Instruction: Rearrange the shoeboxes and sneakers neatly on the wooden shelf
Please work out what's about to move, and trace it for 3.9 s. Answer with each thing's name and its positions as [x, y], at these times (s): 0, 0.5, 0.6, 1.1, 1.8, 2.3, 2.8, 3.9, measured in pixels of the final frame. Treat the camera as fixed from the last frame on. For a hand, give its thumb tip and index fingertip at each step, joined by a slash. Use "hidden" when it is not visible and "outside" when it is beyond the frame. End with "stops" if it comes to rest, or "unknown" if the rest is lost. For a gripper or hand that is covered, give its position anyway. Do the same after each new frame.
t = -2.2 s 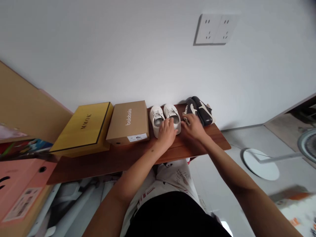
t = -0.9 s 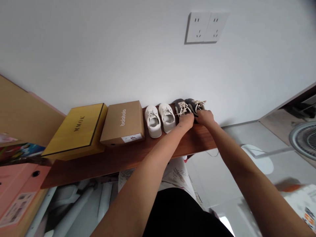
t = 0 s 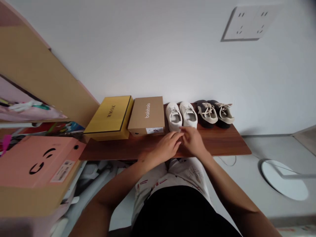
white sneaker: [188, 115] [188, 115] [188, 115] [188, 115] [188, 115] [188, 115] [188, 115] [195, 115]
left hand: [178, 143]/[185, 136] [109, 142]/[110, 144] [102, 140]/[104, 142] [98, 131]/[98, 135] [98, 126]/[91, 128] [108, 128]/[96, 128] [118, 142]/[117, 141] [175, 122]/[176, 124]
right hand: [184, 135]/[178, 130] [144, 160]/[140, 159] [143, 161]/[139, 159] [143, 157]/[140, 155] [151, 127]/[150, 131] [154, 119]/[160, 122] [142, 136]/[138, 130] [203, 124]/[200, 125]

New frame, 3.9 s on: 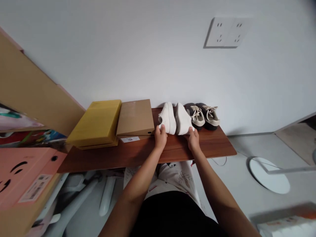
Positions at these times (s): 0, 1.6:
white sneaker: [167, 118] [161, 122]
white sneaker: [184, 119] [178, 123]
left hand: [164, 126]/[165, 129] [157, 148]/[157, 137]
right hand: [191, 128]/[189, 129] [206, 130]/[210, 125]

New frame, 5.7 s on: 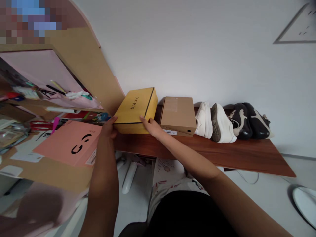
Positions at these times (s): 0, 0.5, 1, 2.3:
brown balabala shoebox: [178, 115] [178, 115] [178, 115] [169, 111]
left hand: [118, 118]/[119, 115] [122, 120]/[122, 117] [121, 117]/[116, 115] [161, 117]/[160, 111]

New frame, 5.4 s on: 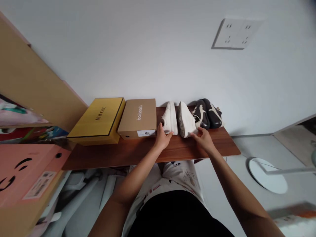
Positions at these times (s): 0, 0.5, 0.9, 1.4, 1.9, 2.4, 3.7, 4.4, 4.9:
white sneaker: [170, 118] [171, 118] [165, 116] [166, 115] [165, 115] [166, 119] stops
white sneaker: hidden [186, 120] [182, 119] stops
left hand: [173, 133]/[163, 123] [175, 133]/[170, 128] [172, 132]/[172, 124] [171, 132]/[172, 125] [176, 129]/[176, 120] [207, 130]/[200, 123] [206, 127]/[208, 121] unknown

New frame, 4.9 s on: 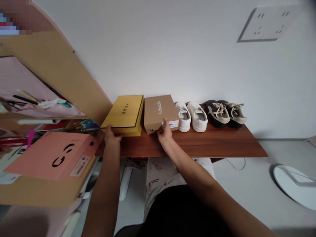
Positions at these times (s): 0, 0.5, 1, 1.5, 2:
yellow MMOK shoebox: [124, 115] [116, 106] [125, 116] stops
brown balabala shoebox: [160, 113] [155, 106] [159, 115] [161, 115] [163, 113]
left hand: [112, 124]/[113, 126] [125, 133]/[120, 130] [134, 139]/[133, 139] [145, 137]/[141, 129] [156, 132]/[153, 122]
right hand: [165, 120]/[165, 123] [154, 125]/[155, 122] [157, 134]/[154, 134] [163, 134]/[160, 135] [161, 132]/[159, 133]

